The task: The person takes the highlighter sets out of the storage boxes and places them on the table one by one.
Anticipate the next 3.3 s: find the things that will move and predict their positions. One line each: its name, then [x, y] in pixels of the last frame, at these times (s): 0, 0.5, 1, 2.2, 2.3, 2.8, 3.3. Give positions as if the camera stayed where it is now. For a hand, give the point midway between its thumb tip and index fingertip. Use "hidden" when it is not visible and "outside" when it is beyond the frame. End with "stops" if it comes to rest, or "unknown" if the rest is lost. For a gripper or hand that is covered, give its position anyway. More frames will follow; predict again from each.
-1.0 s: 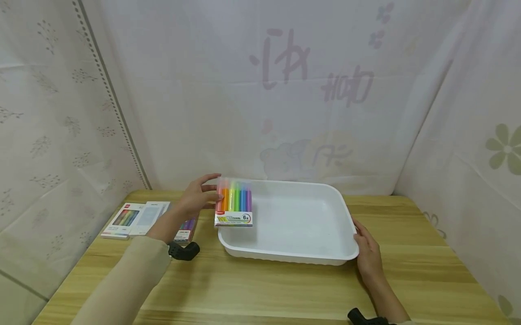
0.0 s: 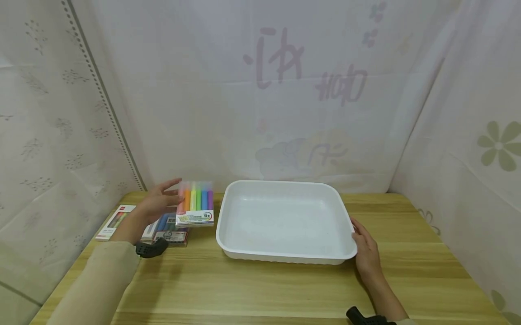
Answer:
six-pack of rainbow highlighters: [195, 204] [205, 212] [208, 218] [208, 224] stops
left hand: [191, 189] [203, 196] [209, 202] [219, 214] [220, 215] [231, 220] [229, 222]

